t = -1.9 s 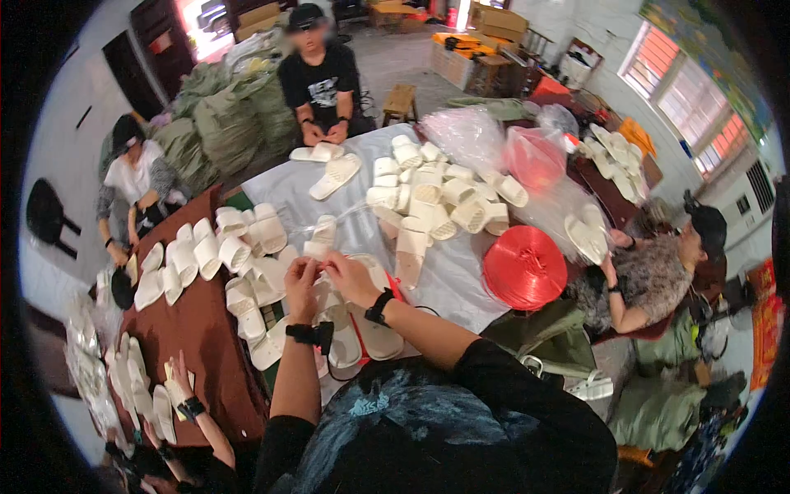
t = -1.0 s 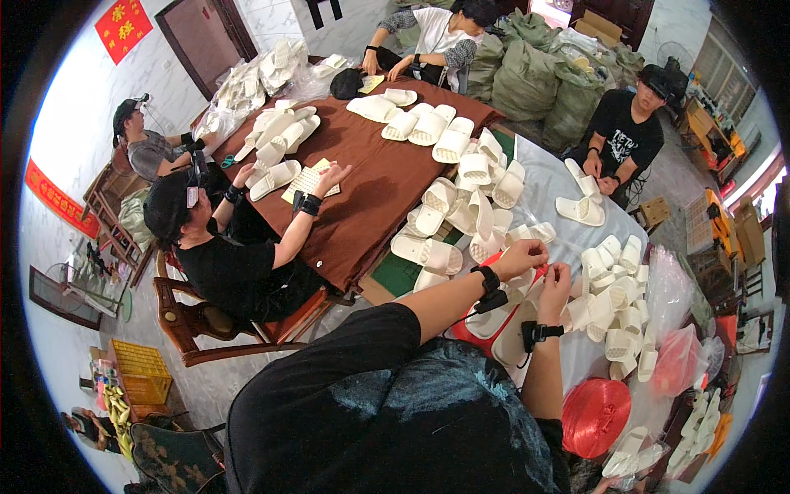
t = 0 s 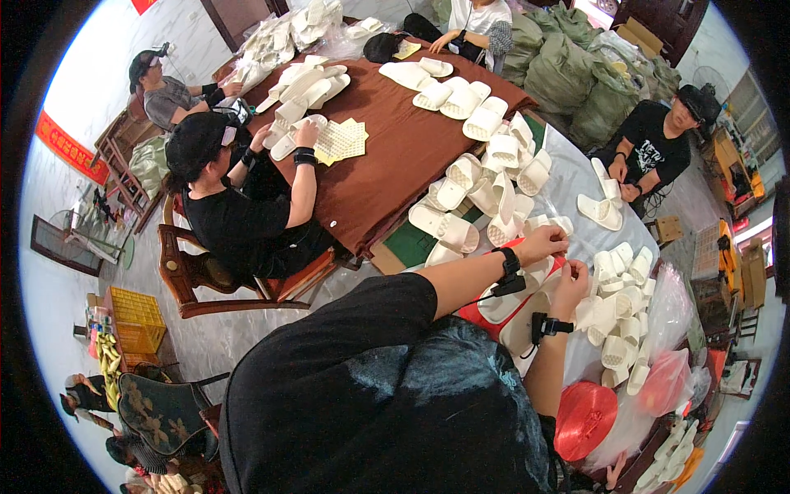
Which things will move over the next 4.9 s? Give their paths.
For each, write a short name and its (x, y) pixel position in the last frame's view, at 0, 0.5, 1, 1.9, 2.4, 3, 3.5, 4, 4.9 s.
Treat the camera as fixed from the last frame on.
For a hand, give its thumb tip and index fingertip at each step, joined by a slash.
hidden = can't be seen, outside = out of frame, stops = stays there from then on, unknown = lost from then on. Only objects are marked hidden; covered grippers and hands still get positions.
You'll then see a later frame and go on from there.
pair of white slippers: (516, 311) (516, 311) (516, 311) (516, 311) (516, 311) (516, 311) (516, 311) (516, 311) (569, 318)
left hand: (568, 244)/(565, 247) (568, 247)/(566, 249) (568, 248)/(565, 251) (565, 252)/(563, 253) (565, 253)/(563, 255) (564, 246)/(563, 247) (565, 248)/(563, 250) (562, 236)/(562, 239) (442, 109)/(444, 114)
right hand: (567, 264)/(569, 263) (567, 263)/(569, 263) (568, 265)/(568, 264) (566, 264)/(567, 265) (565, 263)/(566, 265) (564, 263)/(564, 265) (564, 262)/(565, 263) (572, 271)/(575, 268) (552, 318)/(560, 320)

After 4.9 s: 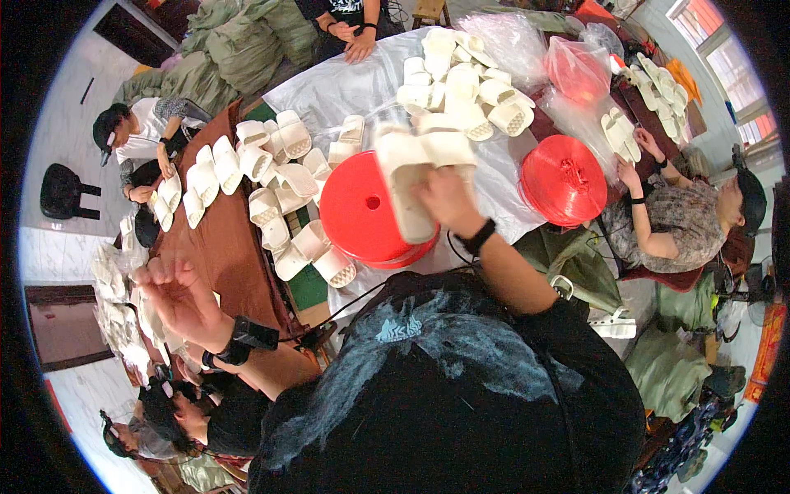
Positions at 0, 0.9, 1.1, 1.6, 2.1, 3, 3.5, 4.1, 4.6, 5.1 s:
pair of white slippers: (423, 173) (562, 173) stops
white slipper: (302, 251) (302, 251) (302, 251) (302, 251) (314, 244) (229, 193) (326, 167) (332, 212) (331, 218) (336, 222)
white slipper: (331, 263) (331, 263) (331, 263) (331, 263) (331, 263) (295, 238) (378, 238) (393, 201) (394, 200) (389, 204)
left hand: (140, 303)/(144, 301) (375, 253)/(382, 256) (341, 275)/(350, 278) (302, 268)/(311, 265) (324, 246)/(323, 237) (247, 227)/(233, 201) (357, 206)/(329, 154) (364, 202)/(334, 183) (371, 198)/(337, 171) (327, 241)/(317, 221)
right hand: (413, 194)/(423, 182) (411, 239)/(395, 237) (392, 270)/(380, 271) (361, 271)/(366, 279) (423, 222)/(420, 231) (385, 217)/(384, 224) (385, 183)/(379, 192) (397, 167)/(398, 169) (409, 169)/(410, 171) (439, 196)/(441, 192)

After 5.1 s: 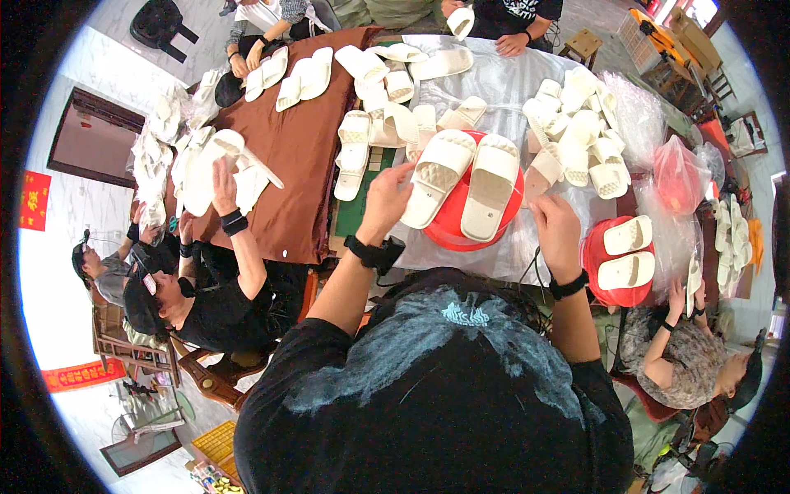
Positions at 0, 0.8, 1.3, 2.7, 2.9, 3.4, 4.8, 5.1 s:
left hand: (412, 186)/(413, 165) (418, 201)/(423, 188) (448, 227)/(453, 221) (456, 202)/(463, 202) (449, 198)/(462, 193) (427, 189)/(437, 179) (465, 123)/(466, 121) (471, 130)/(473, 126)
right hand: (534, 208)/(537, 205) (506, 246)/(507, 236) (481, 242)/(486, 239) (482, 240)/(486, 242) (485, 231)/(488, 231) (494, 237)/(499, 238) (479, 199)/(479, 190) (479, 195)/(480, 191)

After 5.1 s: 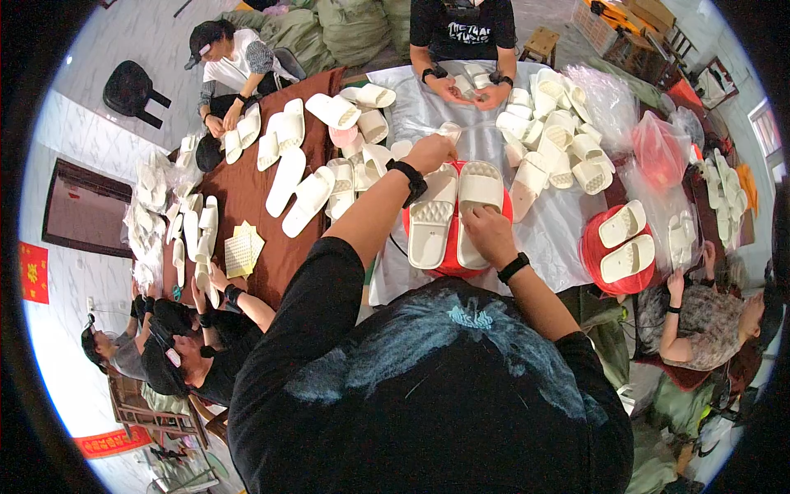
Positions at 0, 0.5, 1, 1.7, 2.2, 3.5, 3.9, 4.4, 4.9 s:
white slipper: (479, 207) (476, 218) (470, 230) stops
left hand: (450, 160)/(451, 156) (452, 162)/(455, 160) (455, 165)/(456, 166) (453, 155)/(455, 156) (457, 162)/(456, 161) (460, 174)/(458, 171) (455, 169)/(453, 166) stops
right hand: (469, 224)/(470, 220) (476, 212)/(474, 198) (465, 165)/(467, 164) (470, 165)/(472, 167) (471, 165)/(472, 167) (468, 174)/(469, 175) (464, 169)/(465, 169) stops

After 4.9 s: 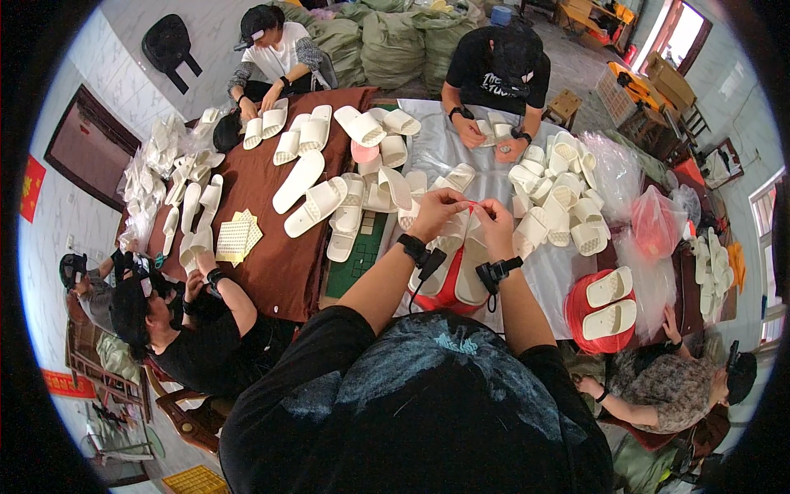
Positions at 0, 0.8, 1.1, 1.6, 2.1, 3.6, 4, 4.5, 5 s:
white slipper: (436, 259) (436, 259) (436, 259) (436, 259) (440, 242) hidden hidden hidden hidden
white slipper: (473, 266) (473, 266) (473, 266) (473, 266) (486, 254) hidden hidden hidden hidden
white slipper: (298, 180) (298, 180) (298, 180) (298, 180) (298, 180) (298, 180) (298, 180) (298, 180) (319, 169)
left hand: (466, 203)/(465, 200) (469, 205)/(466, 202) (471, 207)/(469, 205) (456, 191)/(456, 192) (378, 135)/(377, 138) (449, 262)/(450, 262) (341, 235)/(345, 235) (333, 205)/(329, 193) (303, 168)/(306, 164)
right hand: (477, 208)/(476, 208) (477, 207)/(478, 208) (477, 207)/(478, 208) (489, 206)/(490, 198) (442, 268)/(445, 246) (478, 274)/(463, 268) (409, 288)/(406, 297) (441, 280)/(437, 289) (461, 264)/(457, 270)

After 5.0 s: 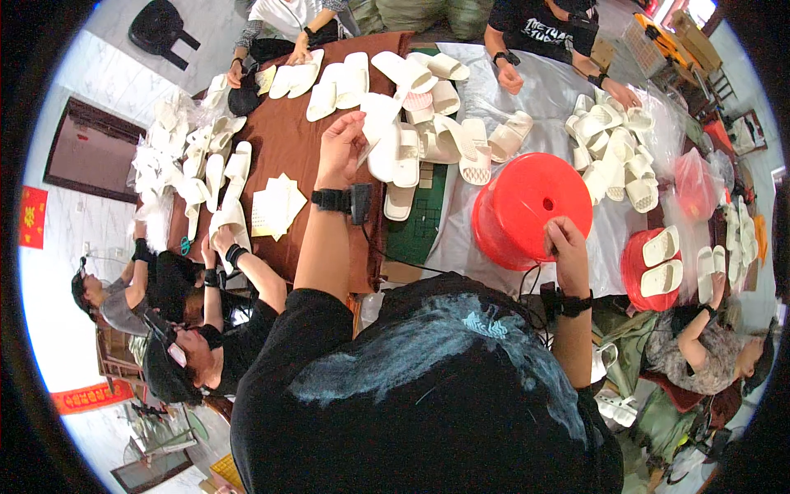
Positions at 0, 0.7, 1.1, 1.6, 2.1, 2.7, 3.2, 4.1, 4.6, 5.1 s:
white slipper: (377, 121) (572, 195) (585, 232) (613, 227) (584, 212) (565, 207) (576, 210) stops
white slipper: (385, 154) (576, 236) (573, 275) (595, 219) (547, 199) (528, 189) (532, 193) (538, 204) stops
left hand: (361, 121)/(363, 116) (555, 208)/(559, 205) (583, 248)/(586, 245) (589, 241)/(601, 230) (539, 225)/(536, 180) (514, 226)/(515, 212) (537, 176)/(543, 146) (506, 184)/(508, 173) (548, 279)/(563, 260) (554, 275)/(557, 269)
right hand: (553, 225)/(548, 231) (622, 221)/(616, 229) (620, 230)/(612, 232) (656, 205)/(649, 212) (614, 188)/(609, 193) (590, 181)/(583, 182) (619, 208)/(620, 205) (586, 289)/(589, 284) (578, 288)/(582, 285) (572, 283)/(574, 279)

